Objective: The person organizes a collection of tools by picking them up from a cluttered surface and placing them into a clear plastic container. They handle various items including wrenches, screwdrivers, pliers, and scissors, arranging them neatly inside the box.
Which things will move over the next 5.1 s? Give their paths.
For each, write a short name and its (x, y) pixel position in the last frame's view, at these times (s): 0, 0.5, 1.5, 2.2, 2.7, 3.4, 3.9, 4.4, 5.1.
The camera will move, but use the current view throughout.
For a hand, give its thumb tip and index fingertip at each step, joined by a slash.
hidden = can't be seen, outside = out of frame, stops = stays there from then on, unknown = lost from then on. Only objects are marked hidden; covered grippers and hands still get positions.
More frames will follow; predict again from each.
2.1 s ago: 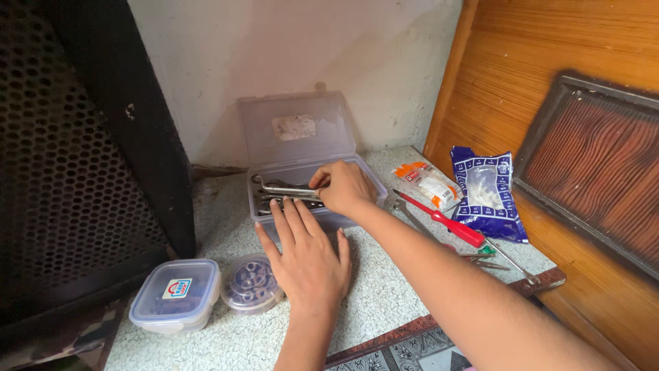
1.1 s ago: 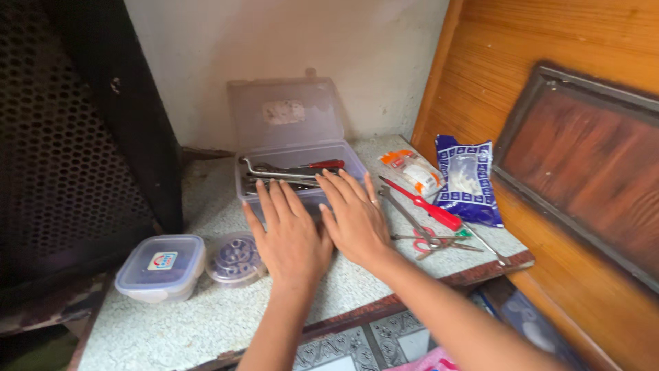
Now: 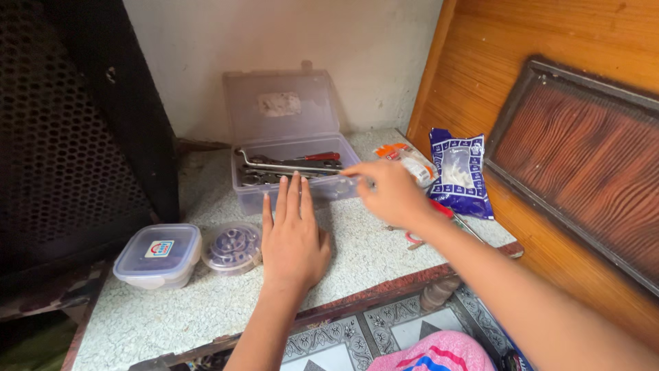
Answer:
open-end wrench: (398, 203) (398, 204) (317, 153) (289, 174) (274, 176) stops
metal socket wrench with sliding bar: hidden (362, 196) (362, 196) (362, 196) (362, 196) hidden hidden (391, 175) (345, 202)
left hand: (321, 232)/(299, 179) (316, 231)/(297, 178) (316, 231)/(289, 177) (316, 230)/(287, 178) (315, 232)/(286, 178) (315, 231)/(287, 177) (314, 231)/(286, 180) (314, 235)/(286, 177) (333, 219)/(318, 205)
right hand: (360, 185)/(348, 171) (391, 213)/(413, 207) (337, 153)/(336, 152) (309, 166)/(310, 164) (336, 159)/(324, 156) (346, 192)/(340, 169) (362, 198)/(370, 200) (414, 171)/(418, 166) (382, 181)/(369, 194)

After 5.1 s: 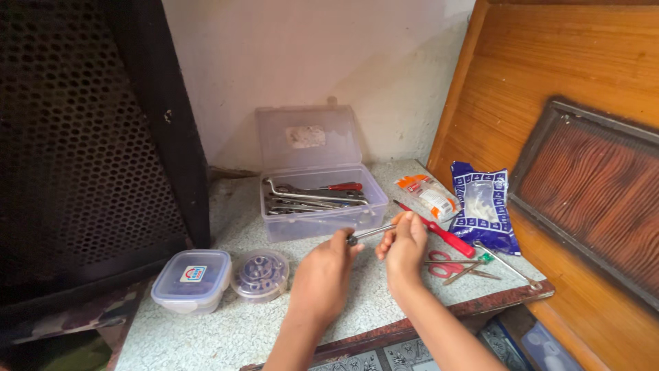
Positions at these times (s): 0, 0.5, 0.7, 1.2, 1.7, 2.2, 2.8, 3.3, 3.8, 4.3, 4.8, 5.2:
metal socket wrench with sliding bar: (372, 232) (350, 221) (350, 223) (324, 227) (327, 223) (334, 222) (333, 223) (341, 227) (302, 142) (327, 198) hidden hidden
left hand: (361, 249)/(345, 233) (326, 224)/(333, 247) (332, 227)/(329, 237) (319, 228)/(320, 219) (322, 226)/(324, 223) (325, 229)/(330, 233) (335, 233)/(330, 227) (331, 229)/(329, 227) (302, 148)/(299, 140) (335, 197)/(336, 194) (331, 226)/(333, 198) (353, 245)/(351, 212)
right hand: (408, 212)/(394, 224) (336, 231)/(345, 220) (345, 226)/(352, 223) (384, 208)/(387, 207) (333, 236)/(337, 237) (350, 226)/(348, 229) (350, 227)/(349, 231) (366, 216)/(367, 220) (371, 214)/(376, 210) (368, 216)/(375, 211) (367, 229)/(370, 222) (357, 233)/(360, 227)

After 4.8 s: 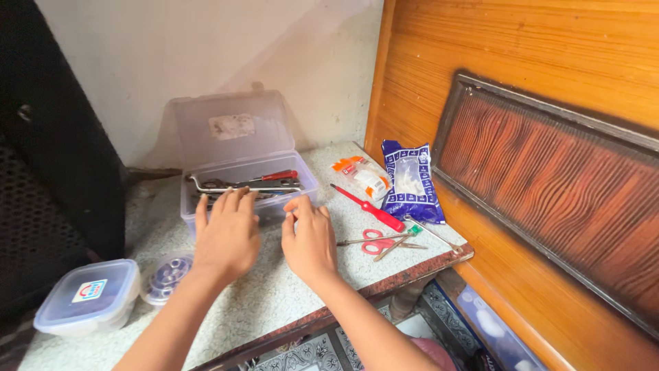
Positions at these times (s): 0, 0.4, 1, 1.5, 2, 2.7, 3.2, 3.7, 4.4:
long red screwdriver: (372, 209) (372, 209) (355, 204) (363, 198) (311, 164) (254, 180) stops
thin dark metal rod: (373, 239) (373, 239) (373, 239) (373, 239) (373, 239) (373, 239) (373, 239) (347, 244) (284, 238)
left hand: (251, 218)/(252, 190) (274, 236)/(270, 201) (270, 247)/(262, 202) (265, 249)/(250, 199) (268, 242)/(237, 196) (268, 247)/(237, 199) (267, 248)/(235, 198) (270, 253)/(269, 213) (293, 242)/(282, 228)
right hand: (290, 217)/(291, 209) (281, 223)/(283, 216) (356, 203)/(361, 193) (370, 202)/(373, 199) (319, 163)/(320, 159) (278, 175)/(262, 169) (316, 193)/(299, 173) (354, 247)/(351, 235) (300, 231)/(299, 242)

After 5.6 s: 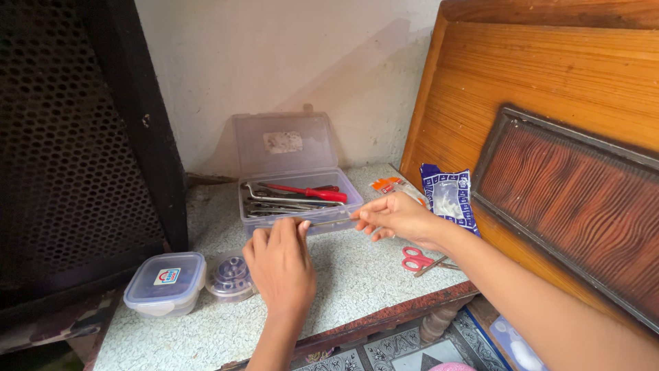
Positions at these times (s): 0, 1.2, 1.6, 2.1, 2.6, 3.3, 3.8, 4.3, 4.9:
thin dark metal rod: (329, 220) (320, 175) hidden hidden hidden hidden hidden hidden hidden
screwdriver shaft with green collar: (432, 265) (432, 265) (432, 265) (432, 265) (432, 265) (397, 221) (349, 225) (337, 227) (348, 224)
left hand: (306, 223)/(295, 225) (334, 242)/(293, 205) (333, 245)/(296, 204) (330, 252)/(296, 205) (330, 249)/(297, 204) (327, 244)/(297, 207) (338, 242)/(326, 215) (312, 230)/(314, 222) (304, 222)/(308, 233)
right hand: (363, 215)/(353, 218) (336, 175)/(329, 171) (314, 194)/(314, 191) (362, 230)/(328, 212) (438, 270)/(416, 243) (377, 227)/(373, 217) (357, 216)/(361, 218) (364, 212)/(356, 219) (372, 210)/(360, 215)

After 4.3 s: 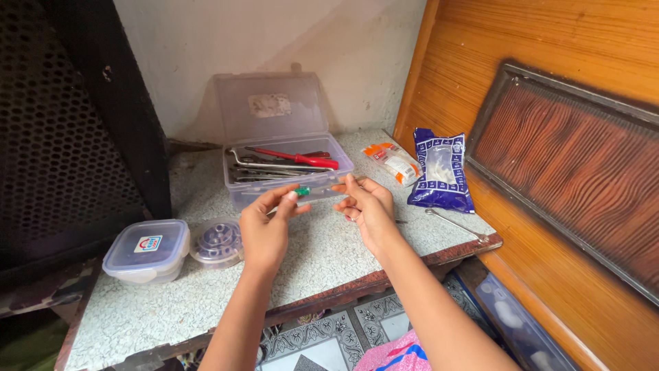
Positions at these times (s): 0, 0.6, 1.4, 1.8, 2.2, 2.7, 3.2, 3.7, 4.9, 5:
screwdriver shaft with green collar: (315, 189) (324, 185) (311, 190) (271, 189) outside outside outside outside hidden hidden
left hand: (295, 195)/(298, 187) (287, 187)/(292, 198) (269, 189)/(282, 206) (236, 191)/(252, 200) outside/(25, 365) outside outside outside (205, 284)/(207, 265) (230, 261)/(233, 246)
right hand: (351, 176)/(343, 184) (359, 174)/(346, 180) (351, 181)/(341, 182) (330, 168)/(320, 167) (112, 310)/(99, 304) outside outside outside (222, 256)/(206, 250) (256, 239)/(242, 232)

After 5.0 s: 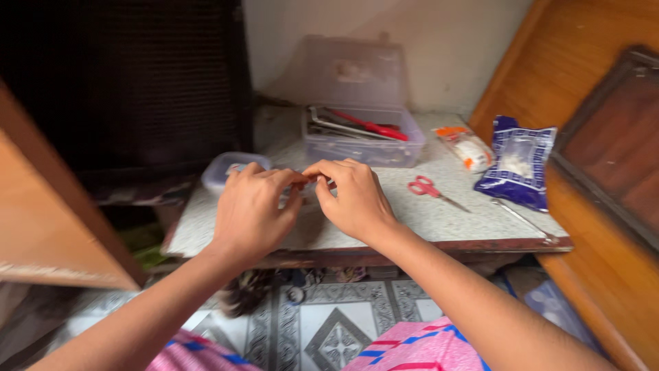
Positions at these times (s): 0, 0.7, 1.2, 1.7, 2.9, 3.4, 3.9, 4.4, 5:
small red-handled scissors: (433, 193) (433, 193) (433, 193) (433, 193) (418, 185) (423, 121) (359, 123) (364, 130) (364, 130)
left hand: (297, 193)/(300, 182) (338, 168)/(362, 132) (343, 173)/(363, 133) (347, 176)/(357, 135) (345, 173)/(354, 132) (347, 176)/(358, 130) (346, 176)/(358, 129) (347, 175)/(357, 130) (369, 153)/(360, 122)
right hand: (320, 180)/(309, 173) (387, 183)/(381, 162) (383, 183)/(378, 168) (386, 180)/(380, 165) (423, 194)/(427, 188) (427, 136)/(436, 134) (368, 126)/(368, 122) (408, 143)/(408, 128) (409, 168)/(412, 135)

